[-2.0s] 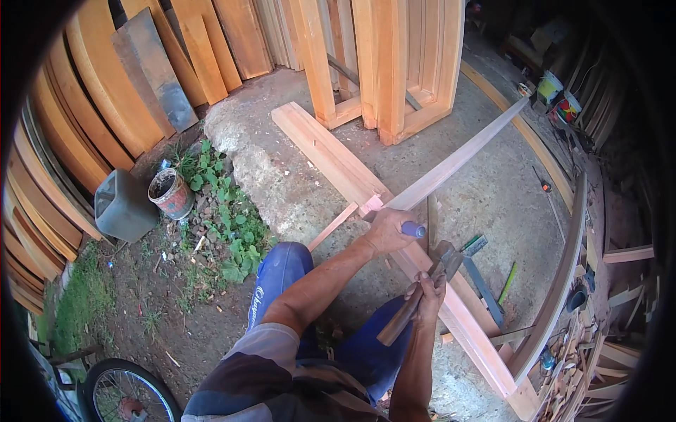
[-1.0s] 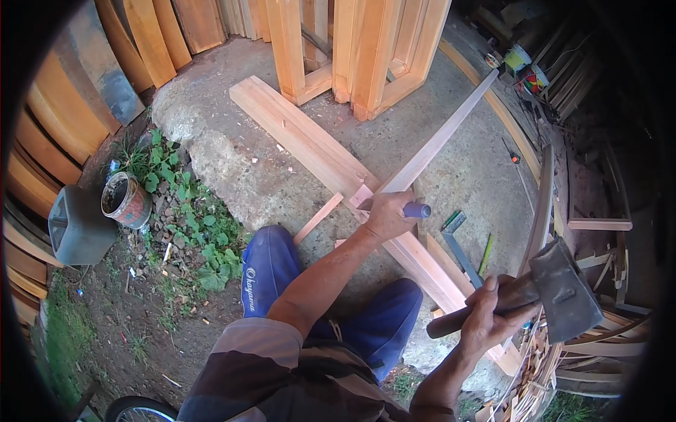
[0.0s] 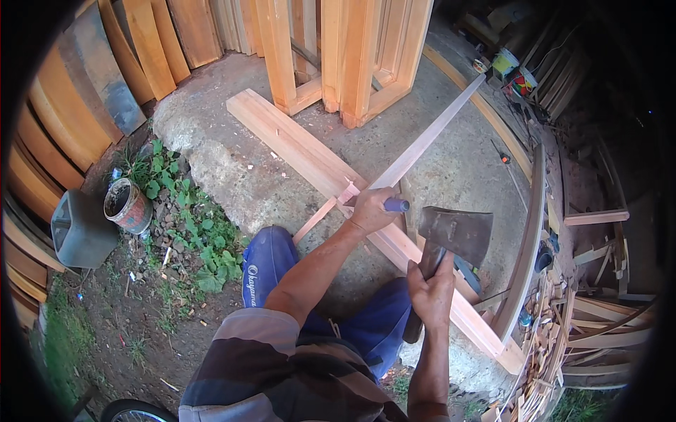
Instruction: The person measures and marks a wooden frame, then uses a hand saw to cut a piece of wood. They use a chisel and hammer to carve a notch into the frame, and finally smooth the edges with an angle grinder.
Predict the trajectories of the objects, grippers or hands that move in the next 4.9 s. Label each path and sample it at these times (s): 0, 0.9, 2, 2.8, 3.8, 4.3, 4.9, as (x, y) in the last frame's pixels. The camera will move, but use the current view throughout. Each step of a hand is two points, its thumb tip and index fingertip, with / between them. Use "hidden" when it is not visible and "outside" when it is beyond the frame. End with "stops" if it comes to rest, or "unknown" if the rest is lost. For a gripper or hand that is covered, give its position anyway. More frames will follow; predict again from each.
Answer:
chisel with purple handle: (384, 204) (381, 205) (376, 202) (395, 191) (389, 184) (386, 189) (382, 184)
hatchet with wooden handle: (438, 255) (476, 252) (414, 246) (458, 279) (438, 223) (435, 224) (458, 226)
left hand: (402, 203)/(392, 203) (397, 204)/(386, 207) (391, 199)/(382, 200) (414, 189)/(403, 190) (408, 180)/(397, 184) (404, 181)/(393, 185) (397, 178)/(387, 183)
right hand: (419, 271)/(436, 257) (447, 256)/(464, 244) (397, 257)/(414, 247) (423, 279)/(443, 268) (423, 233)/(437, 221) (424, 242)/(438, 226) (439, 237)/(458, 221)

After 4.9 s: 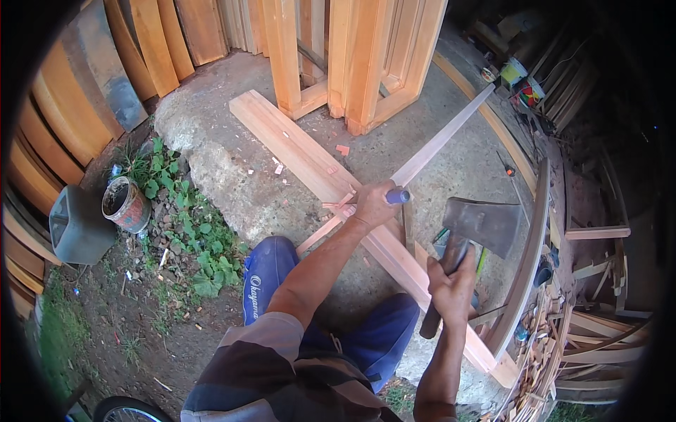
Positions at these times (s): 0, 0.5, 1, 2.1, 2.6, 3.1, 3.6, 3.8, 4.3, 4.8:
chisel with purple handle: (386, 197) (386, 195) (372, 200) (335, 201) (382, 236) (472, 242) (469, 200) (454, 156) (363, 141) (369, 138)
hatchet with wooden handle: (462, 248) (463, 248) (436, 251) (414, 274) (427, 280) (472, 267) (468, 220) (461, 184) (361, 153) (384, 164)
left hand: (401, 193)/(390, 197) (403, 193)/(393, 195) (393, 199)/(384, 200) (346, 186)/(338, 197) (400, 219)/(401, 233) (415, 248)/(400, 243) (413, 253)/(398, 249) (412, 254)/(399, 250) (409, 260)/(399, 260) (409, 252)/(396, 247)
right hand: (441, 259)/(461, 242) (437, 251)/(455, 243) (413, 260)/(427, 255) (394, 281)/(408, 270) (392, 291)/(408, 269) (462, 250)/(462, 252) (457, 206)/(459, 207) (444, 169)/(445, 170) (354, 145)/(353, 146) (434, 206)/(445, 199)

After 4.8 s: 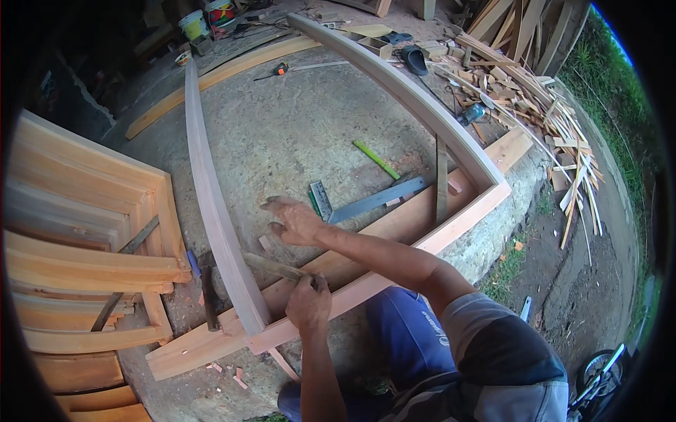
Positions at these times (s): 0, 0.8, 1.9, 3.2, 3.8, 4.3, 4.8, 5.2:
teal angle grinder: (472, 113) (472, 113) (472, 113) (475, 114) (476, 80) (352, 156) (219, 251) (234, 278)
left hand: (322, 278)/(314, 287) (315, 291)/(311, 301) (413, 112)/(406, 113) (472, 124)/(465, 111) (459, 73)/(458, 93) (362, 134)/(370, 153) (251, 209)/(268, 210) (255, 230)/(269, 219)
right hand: (277, 224)/(273, 203) (459, 165)/(464, 139) (451, 158)/(454, 169) (476, 150)/(470, 164) (494, 133)/(484, 147) (361, 158)/(364, 189) (234, 268)/(228, 272) (249, 287)/(238, 293)

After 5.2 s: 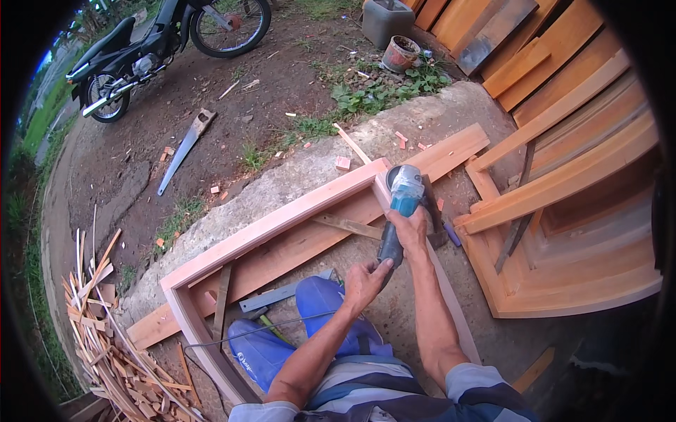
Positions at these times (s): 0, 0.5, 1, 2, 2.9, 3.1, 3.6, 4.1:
teal angle grinder: (400, 214) (395, 201) (393, 210) (396, 208) (396, 199) (393, 203) (390, 204) (383, 197)
left hand: (388, 260)/(378, 274) (399, 187)/(400, 200) (393, 203)/(392, 206) (396, 202)/(397, 204) (397, 193)/(398, 199) (394, 196)/(396, 201) (394, 201)/(395, 206) (385, 190)/(386, 194)
right hand: (389, 210)/(401, 208) (384, 195)/(411, 186) (380, 202)/(409, 199) (384, 199)/(411, 196) (381, 190)/(409, 189) (380, 194)/(409, 190) (380, 198)/(407, 196) (370, 188)/(406, 190)

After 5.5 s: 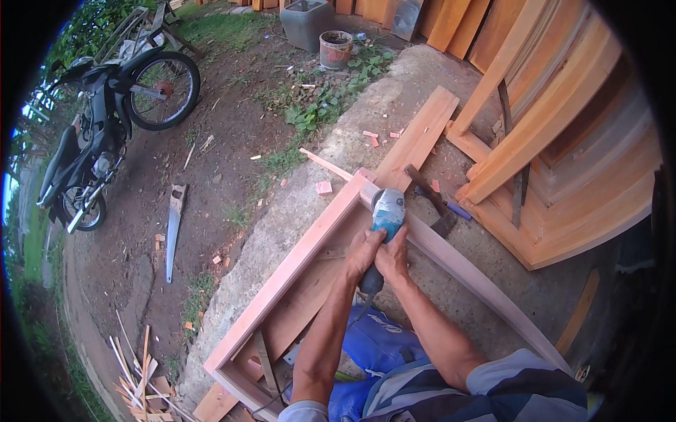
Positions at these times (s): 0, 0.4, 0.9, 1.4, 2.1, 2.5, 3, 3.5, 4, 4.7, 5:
teal angle grinder: (382, 232) (384, 208) (298, 293) (238, 350) (226, 357) (246, 373) (244, 372) (226, 354) (234, 351) (238, 365) (240, 363)
left hand: (382, 230)/(384, 227) (384, 198)/(383, 204) (295, 290)/(299, 288) (232, 349)/(240, 344) (222, 360)/(229, 352) (239, 372)/(245, 364) (243, 373)/(249, 367) (222, 355)/(229, 347) (229, 349)/(238, 344) (239, 366)/(243, 360) (237, 364)/(241, 357)
right hand: (367, 231)/(405, 217) (370, 206)/(387, 183) (286, 305)/(293, 261) (230, 366)/(222, 328) (230, 375)/(209, 346) (248, 386)/(221, 361) (252, 386)/(227, 364) (225, 372)/(209, 341) (227, 368)/(212, 336) (241, 386)/(219, 353) (236, 375)/(230, 338)

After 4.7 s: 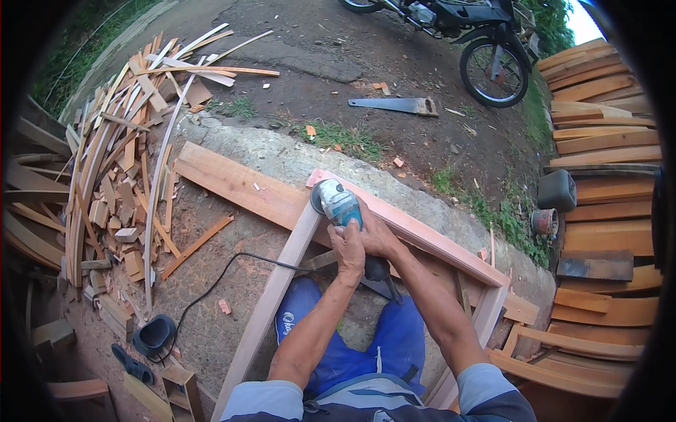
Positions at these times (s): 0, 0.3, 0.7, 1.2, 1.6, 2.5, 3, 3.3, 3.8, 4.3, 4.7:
teal angle grinder: (349, 219) (350, 221) (430, 258) (380, 232) (448, 270) (485, 313) (479, 320) (494, 282) (507, 319) (484, 357) (507, 313)
left hand: (348, 222)/(343, 220) (352, 219)/(352, 220) (434, 258)/(430, 258) (381, 229)/(382, 234) (451, 269)/(447, 270) (491, 315)/(483, 313) (484, 322)/(478, 319) (502, 282)/(494, 283) (496, 287)/(499, 270) (455, 326)/(455, 314) (395, 331)/(386, 324)
right hand: (335, 232)/(355, 194) (343, 222)/(372, 204) (428, 255)/(448, 249) (382, 233)/(404, 222) (448, 268)/(463, 263) (492, 307)/(493, 321) (485, 312)/(482, 328) (500, 273)/(498, 290) (511, 314)/(514, 316) (495, 350)/(487, 349) (516, 305)/(505, 307)

